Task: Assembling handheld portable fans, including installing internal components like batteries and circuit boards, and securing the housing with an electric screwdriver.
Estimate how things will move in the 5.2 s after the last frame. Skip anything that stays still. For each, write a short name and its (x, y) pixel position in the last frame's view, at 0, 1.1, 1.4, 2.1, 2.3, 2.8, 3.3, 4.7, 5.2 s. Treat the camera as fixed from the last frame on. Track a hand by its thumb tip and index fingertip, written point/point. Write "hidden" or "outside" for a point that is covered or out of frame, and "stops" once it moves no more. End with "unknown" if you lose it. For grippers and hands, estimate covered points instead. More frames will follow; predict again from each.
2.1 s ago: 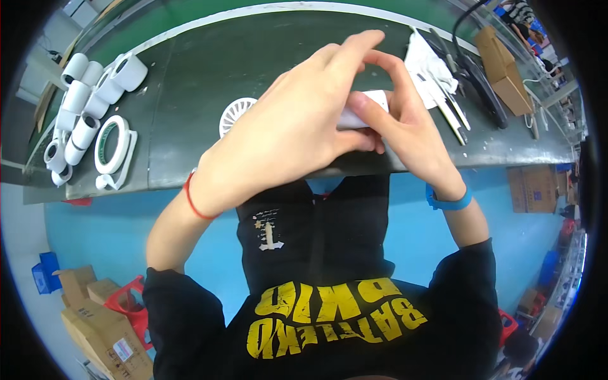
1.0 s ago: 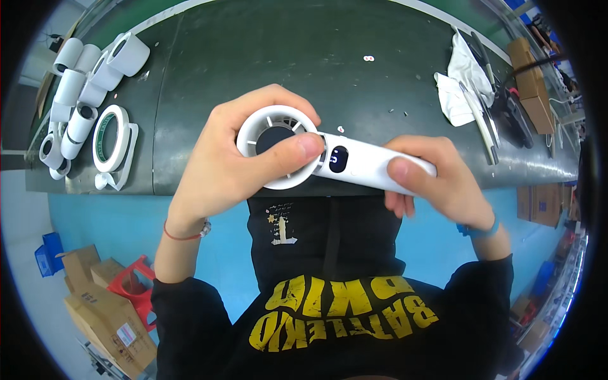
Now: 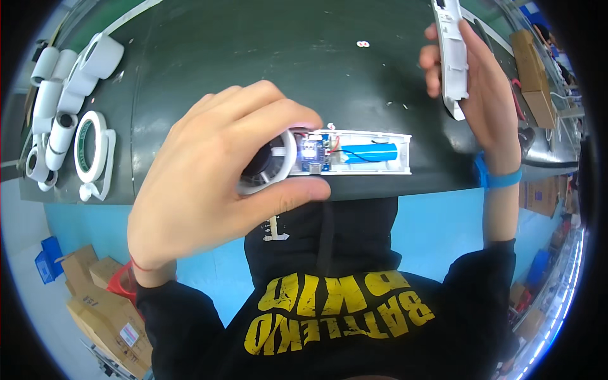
white handheld fan: (309, 153) (308, 159) (304, 156) (308, 154) (306, 154) (310, 150) (302, 152) (364, 227) (382, 268)
white fan handle cover: (452, 57) (433, 71) (377, 153) (433, 74) (443, 66) (442, 76) (348, 151) (395, 239) (399, 277)
left hand: (294, 180)/(307, 135) (293, 185)/(295, 132) (314, 200)/(303, 100) (319, 197)/(295, 117) (311, 189)/(291, 123) (309, 184)/(298, 124) (324, 208)/(294, 115) (379, 257)/(373, 178) (391, 311)/(380, 231)
right hand: (468, 26)/(419, 30) (446, 47)/(398, 56) (365, 192)/(354, 124) (445, 70)/(416, 53) (430, 37)/(419, 50) (429, 44)/(409, 39) (344, 187)/(322, 132) (386, 258)/(411, 229) (400, 299)/(417, 275)

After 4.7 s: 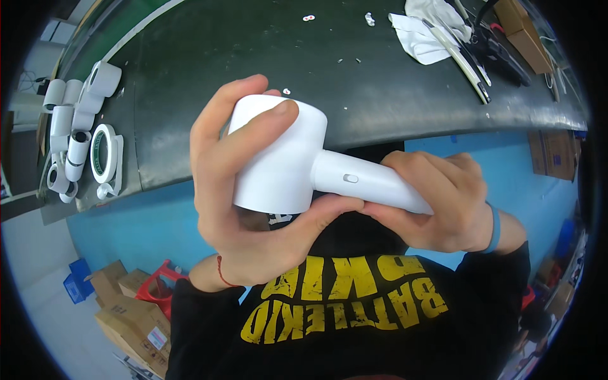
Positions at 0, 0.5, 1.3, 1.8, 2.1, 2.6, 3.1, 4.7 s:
white handheld fan: (323, 171) (371, 227) (356, 243) (350, 226) (358, 199) (343, 203) (335, 191) (354, 216)
white fan handle cover: (372, 188) (395, 237) hidden hidden hidden hidden hidden hidden
black electric screwdriver: (499, 59) (499, 59) (499, 59) (490, 58) (535, 34) (465, 35) (533, 171) (503, 288)
tiny metal screw: (358, 60) (358, 60) (358, 60) (358, 60) (358, 60) (358, 60) (409, 166) (396, 241)
left hand: (351, 204)/(280, 101) (371, 265)/(351, 179) (384, 211)/(361, 237) (370, 212)/(360, 241) (374, 198)/(364, 228) (361, 200)/(353, 222) (385, 270)/(374, 132) (410, 236)/(385, 226)
right hand: (369, 212)/(385, 173) (401, 263)/(417, 235) (471, 165)/(488, 144) (496, 73)/(496, 41) unknown

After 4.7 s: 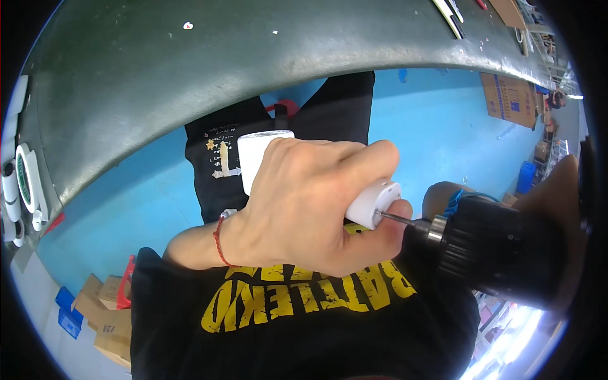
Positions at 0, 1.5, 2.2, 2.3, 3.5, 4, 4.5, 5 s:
white handheld fan: (318, 185) (314, 167) (319, 188) (288, 201) (336, 171) (343, 178) (324, 139) (141, 27)
black electric screwdriver: (499, 252) outside (513, 187) (480, 208) (496, 230) (490, 240) (520, 160) outside
tiny metal screw: (380, 213) (325, 191) (295, 204) (302, 205) (345, 210) (365, 222) hidden hidden
tiny metal screw: hidden outside hidden hidden (407, 187) (401, 192) hidden hidden
left hand: (396, 204)/(362, 194) (371, 179)/(356, 167) (369, 174)/(387, 150) (358, 187)/(376, 168) (373, 193)/(381, 185) (382, 194)/(386, 189) (399, 158)/(387, 150) unknown

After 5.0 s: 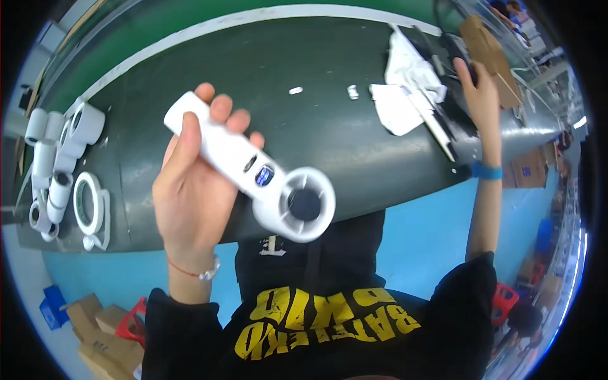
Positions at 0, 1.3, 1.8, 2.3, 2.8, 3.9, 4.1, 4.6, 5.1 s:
white handheld fan: (258, 174) (323, 157) (336, 135) (347, 140) (351, 147) (340, 147) (339, 151) (286, 142) (307, 129)
white fan handle cover: (223, 147) (324, 199) (338, 173) (345, 179) (345, 173) (338, 184) (337, 188) (329, 180) (328, 164)
black electric screwdriver: (458, 62) (469, 109) stops
small white button cap: (352, 92) (419, 160) (395, 163) (373, 165) (354, 167) hidden hidden (299, 161) (299, 131)
left hand: (176, 122)/(207, 89) (354, 217)/(350, 166) (362, 195)/(349, 136) (369, 206)/(350, 132) (351, 176)/(351, 144) (343, 167)/(346, 146) (339, 167)/(346, 154) (322, 177)/(327, 129) (290, 138)/(335, 120)
right hand: (463, 62)/(471, 60) (427, 173)/(433, 141) (388, 168)/(378, 149) (376, 170)/(358, 161) (363, 179)/(366, 155) (351, 174)/(363, 145) (348, 180)/(363, 154) (343, 238)/(370, 175) (334, 244)/(364, 165)

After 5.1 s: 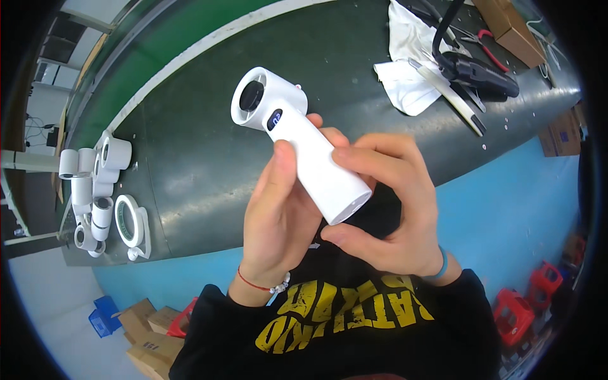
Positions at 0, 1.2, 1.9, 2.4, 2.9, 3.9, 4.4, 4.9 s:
white handheld fan: (290, 133) (524, 82) outside outside outside outside hidden hidden
white fan handle cover: (312, 163) hidden outside outside hidden hidden hidden hidden
white handheld fan: (115, 152) (115, 152) (115, 152) (115, 152) (115, 152) (145, 138) (320, 178) (292, 159)
left hand: (268, 146)/(319, 117) (331, 201)/(342, 182) (299, 216)/(303, 205) (261, 203)/(261, 189) (266, 198)/(258, 188) (123, 184)/(97, 168) (318, 205)/(319, 194) (293, 181)/(314, 163)
right hand: (331, 238)/(344, 160) (562, 194)/(496, 196) outside outside outside (234, 152)/(154, 126) (421, 159)/(330, 109) (366, 165)/(356, 50)

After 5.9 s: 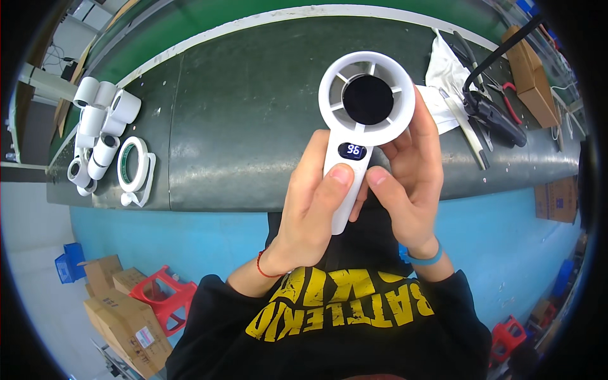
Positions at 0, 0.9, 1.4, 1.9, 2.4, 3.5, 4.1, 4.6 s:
white handheld fan: (353, 145) (359, 133) stops
left hand: (347, 161)/(360, 148) (352, 144)/(366, 136) (349, 146)/(365, 138) (351, 146)/(366, 140) (350, 153)/(366, 141) (351, 150)/(369, 140) (355, 150)/(367, 140) (346, 143)/(366, 141)
right hand: (378, 170)/(406, 81) (377, 157)/(399, 80) (375, 156)/(390, 80) (375, 155)/(389, 82) (380, 144)/(392, 81) (386, 146)/(390, 75) (383, 148)/(392, 74) (379, 150)/(393, 74)

